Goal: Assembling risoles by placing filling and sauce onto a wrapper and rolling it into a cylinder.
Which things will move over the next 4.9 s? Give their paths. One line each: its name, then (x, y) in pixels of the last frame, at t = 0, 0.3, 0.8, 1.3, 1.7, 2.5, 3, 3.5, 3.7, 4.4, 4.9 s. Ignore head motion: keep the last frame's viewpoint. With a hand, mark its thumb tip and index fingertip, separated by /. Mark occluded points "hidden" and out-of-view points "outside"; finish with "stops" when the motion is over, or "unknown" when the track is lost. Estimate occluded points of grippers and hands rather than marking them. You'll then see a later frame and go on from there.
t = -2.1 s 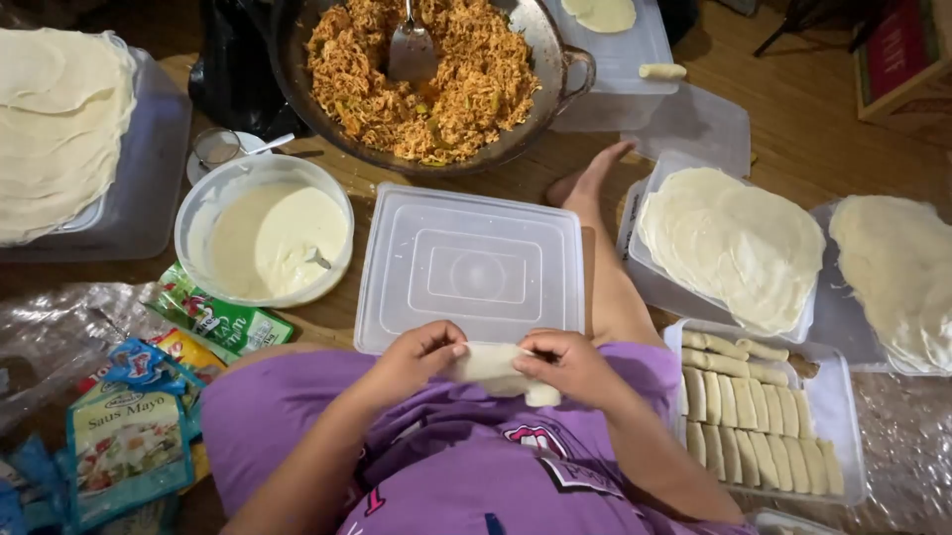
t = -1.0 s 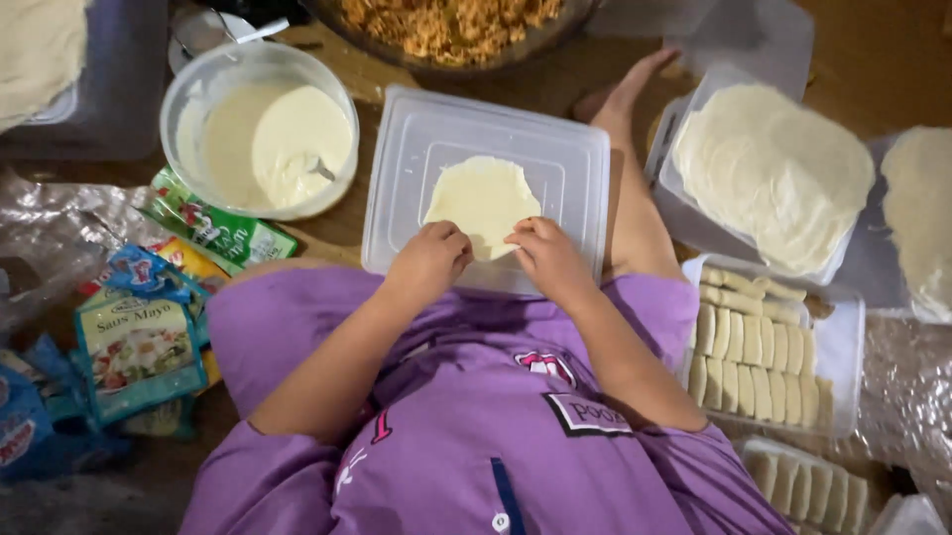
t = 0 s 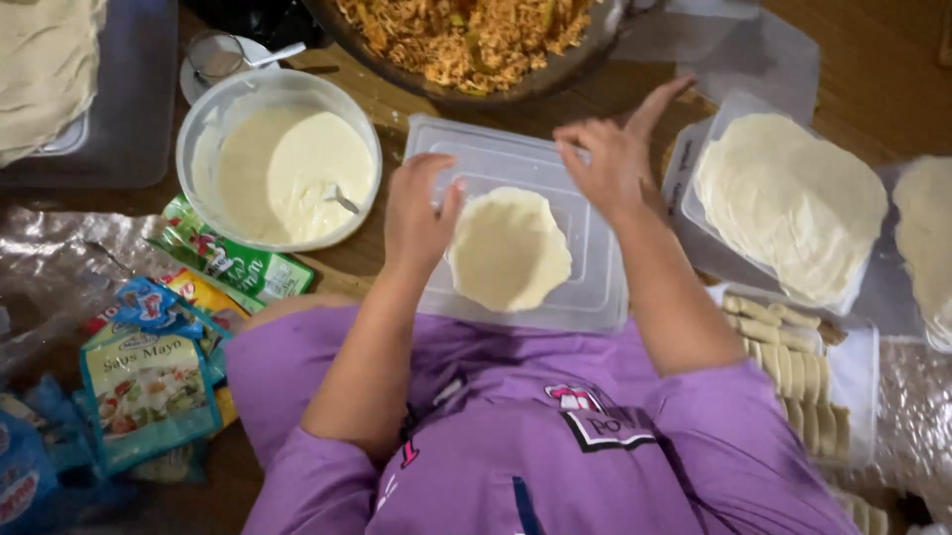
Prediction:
pinch of orange shredded filling: hidden hidden hidden (435, 24) (480, 99) (513, 271) (514, 272) (516, 271) (517, 269) (504, 270) (509, 264)
left hand: (462, 185)/(453, 161) (418, 177)/(407, 156) (426, 181)/(421, 158) (435, 192)/(430, 171) (435, 191)/(435, 178) (491, 272)/(493, 263) (497, 276)/(498, 263) (495, 281)/(491, 267) (500, 278)/(501, 259) (494, 280)/(490, 260) (484, 271)/(487, 262)
right hand: (557, 147)/(556, 139) (448, 47)/(434, 28) (423, 18)/(406, 14) (424, 32)/(430, 32) (480, 109)/(485, 102) (520, 278)/(520, 270) (517, 285)/(515, 261) (518, 279)/(517, 262) (530, 270)/(520, 262) (514, 271)/(518, 258) (534, 260)/(527, 252)

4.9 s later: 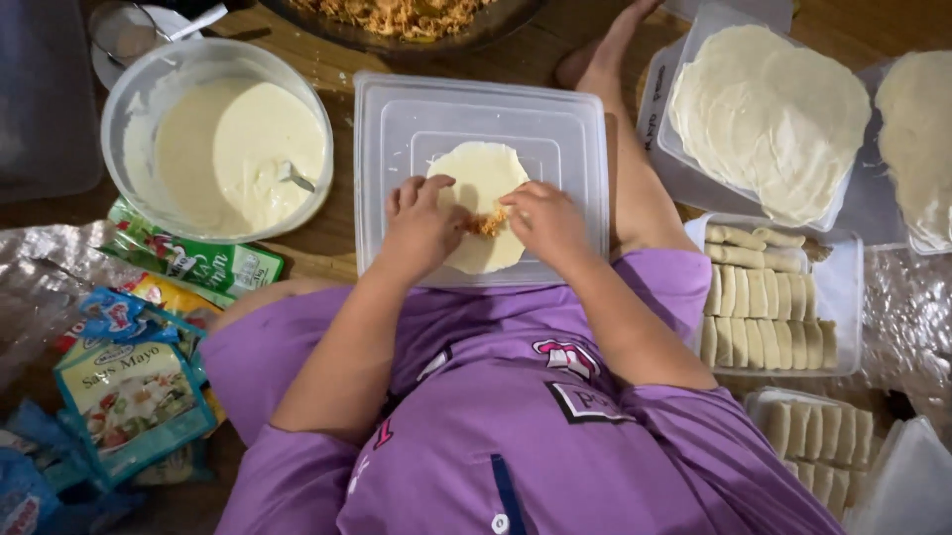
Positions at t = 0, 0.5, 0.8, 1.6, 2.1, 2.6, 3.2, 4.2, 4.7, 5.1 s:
metal sauce spoon: (297, 178) (297, 178) (297, 178) (297, 178) (297, 178) (297, 178) (297, 178) (272, 191) (258, 213) (247, 230)
pinch of orange shredded filling: (486, 223) (477, 220) (477, 220) (477, 220) (477, 220) (477, 220) (467, 206) hidden hidden hidden
pinch of orange shredded filling: hidden hidden hidden outside outside outside (474, 201) hidden hidden hidden
left hand: (461, 233)/(463, 222) (397, 167)/(388, 146) (402, 154)/(393, 131) (397, 159)/(391, 142) (401, 159)/(395, 144) (398, 159)/(390, 143) (454, 209)/(452, 190) outside outside outside
right hand: (513, 215)/(505, 208) outside outside outside outside outside (484, 208)/(477, 195) (265, 179)/(272, 176) (245, 204)/(250, 205) (263, 219)/(261, 225)

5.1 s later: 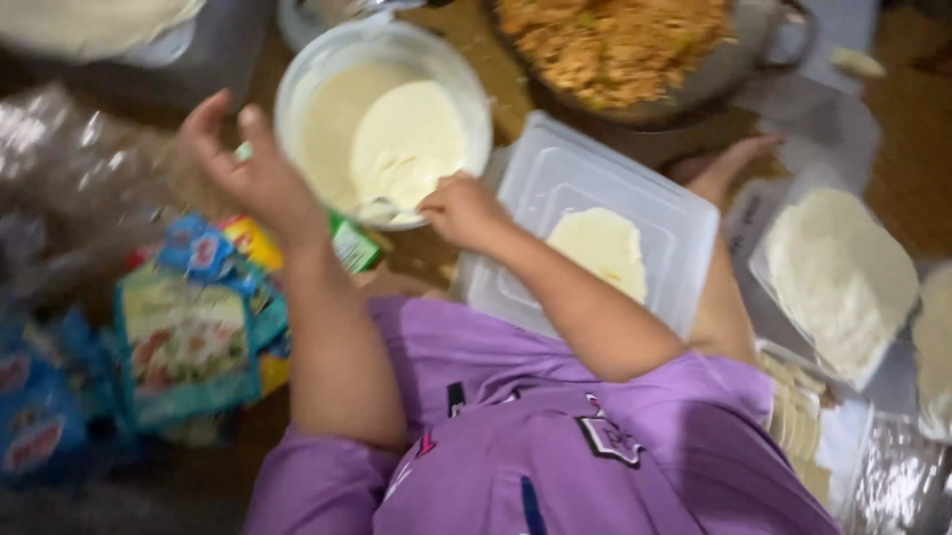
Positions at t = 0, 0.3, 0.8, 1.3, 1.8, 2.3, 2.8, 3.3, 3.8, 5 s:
thin round risoles wrapper: (598, 256) (598, 256) (598, 256) (598, 256) (598, 256) (598, 256) (598, 256) (598, 256) (598, 256) (588, 294)
metal sauce spoon: (396, 211) (440, 205) (608, 254) (625, 268) (630, 279) (635, 297) (637, 316) (635, 311) (592, 237) (467, 200)
left hand: (250, 114)/(227, 96) (274, 111)/(259, 95) (299, 102)/(287, 88) (307, 99)/(299, 85) (320, 99)/(312, 89) (318, 98)/(317, 91) (315, 110)/(309, 101) (317, 110)/(310, 102) (326, 121)/(313, 113) (551, 377)/(557, 359)
right hand: (430, 213)/(421, 216) (471, 221)/(461, 212) (635, 282)/(625, 272) (649, 298)/(639, 285) (648, 308)/(642, 296) (647, 324)/(645, 312) (653, 338)/(653, 340) (651, 336)/(651, 335) (609, 265)/(607, 251) (614, 353)/(612, 343)

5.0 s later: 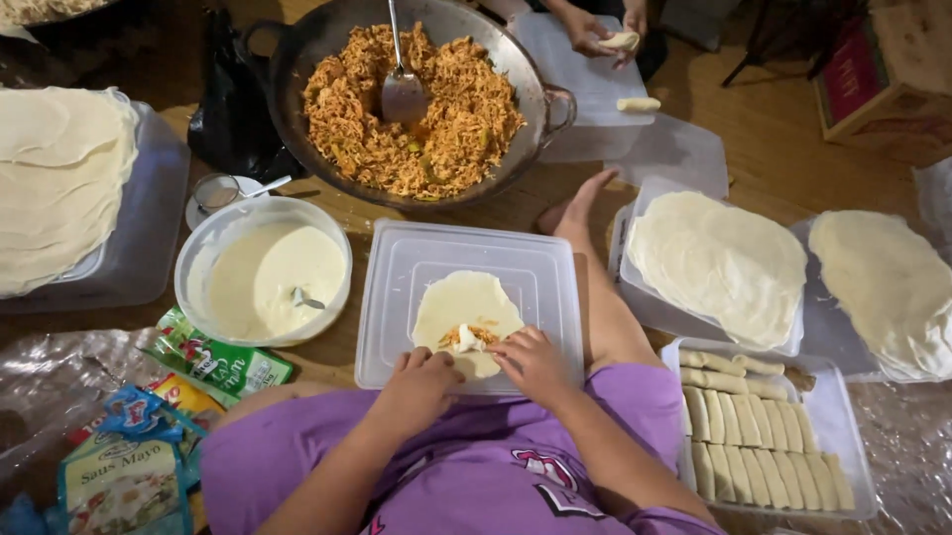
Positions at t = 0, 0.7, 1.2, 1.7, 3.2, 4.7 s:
thin round risoles wrapper: (467, 322) (468, 301) (472, 297) (478, 291) (471, 294) (461, 282)
left hand: (452, 403)/(455, 387) (453, 331)/(452, 323) (449, 314)/(446, 310) (455, 320)/(452, 316) (454, 330)/(456, 325) (451, 308)/(445, 296)
right hand: (494, 358)/(491, 352) (491, 328)/(490, 322) (464, 342)/(467, 317) (467, 337)/(467, 311) (516, 333)/(515, 319) (474, 309)/(472, 297)

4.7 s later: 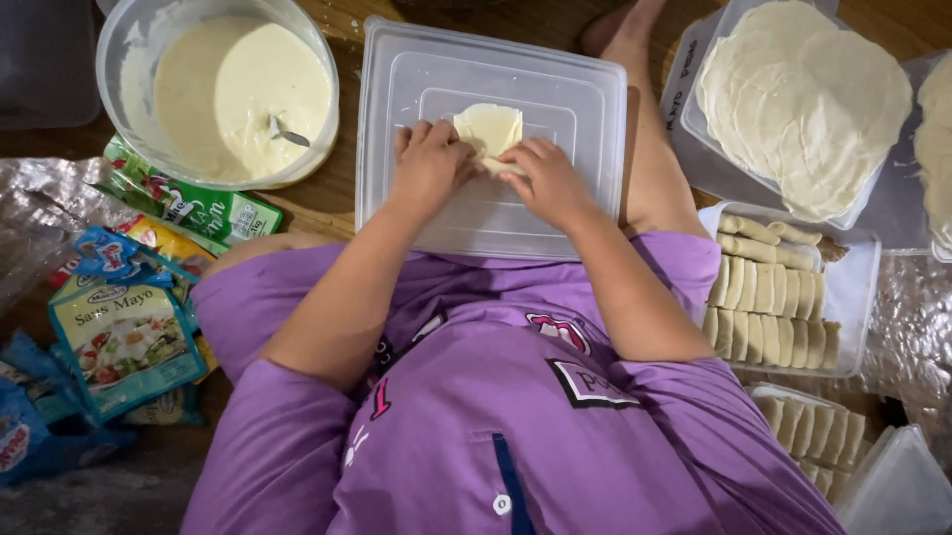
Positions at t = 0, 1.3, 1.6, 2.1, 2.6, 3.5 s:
thin round risoles wrapper: (489, 140) (494, 121) (504, 117) (516, 116) (561, 163) (845, 292)
left hand: (474, 172)/(467, 157) (462, 126)/(462, 113) (485, 133)/(478, 97) (525, 148)/(527, 103) (538, 173)/(555, 154) (215, 200)/(213, 183)
right hand: (502, 177)/(500, 161) (526, 124)/(516, 112) (519, 137)/(513, 106) (516, 186)/(536, 87) (548, 184)/(558, 143) (857, 305)/(860, 293)

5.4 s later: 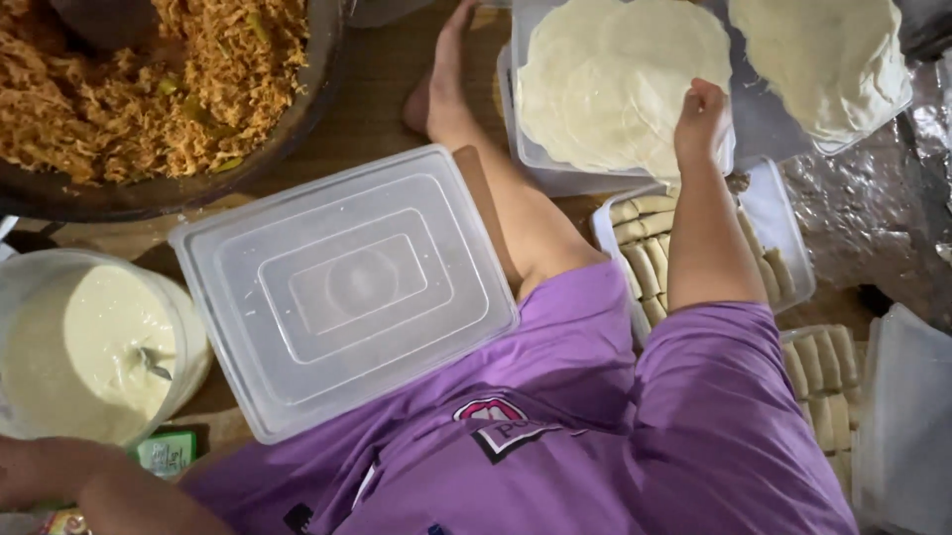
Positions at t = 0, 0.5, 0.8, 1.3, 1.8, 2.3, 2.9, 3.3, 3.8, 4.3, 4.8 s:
thin round risoles wrapper: hidden hidden hidden hidden hidden hidden (679, 59) (680, 52) (599, 20) (394, 219) (357, 368)
left hand: (16, 450)/outside outside outside outside outside outside outside outside outside (190, 359)/(187, 334) (296, 413)/(299, 381)
right hand: (694, 94)/(695, 84) (652, 52)/(691, 79) (667, 56)/(696, 85) (689, 68)/(702, 81) (697, 89)/(714, 88) (716, 94)/(734, 96) (697, 45)/(702, 43) (692, 31)/(692, 35) (619, 9)/(615, 14) (454, 189)/(426, 169) (432, 354)/(411, 315)

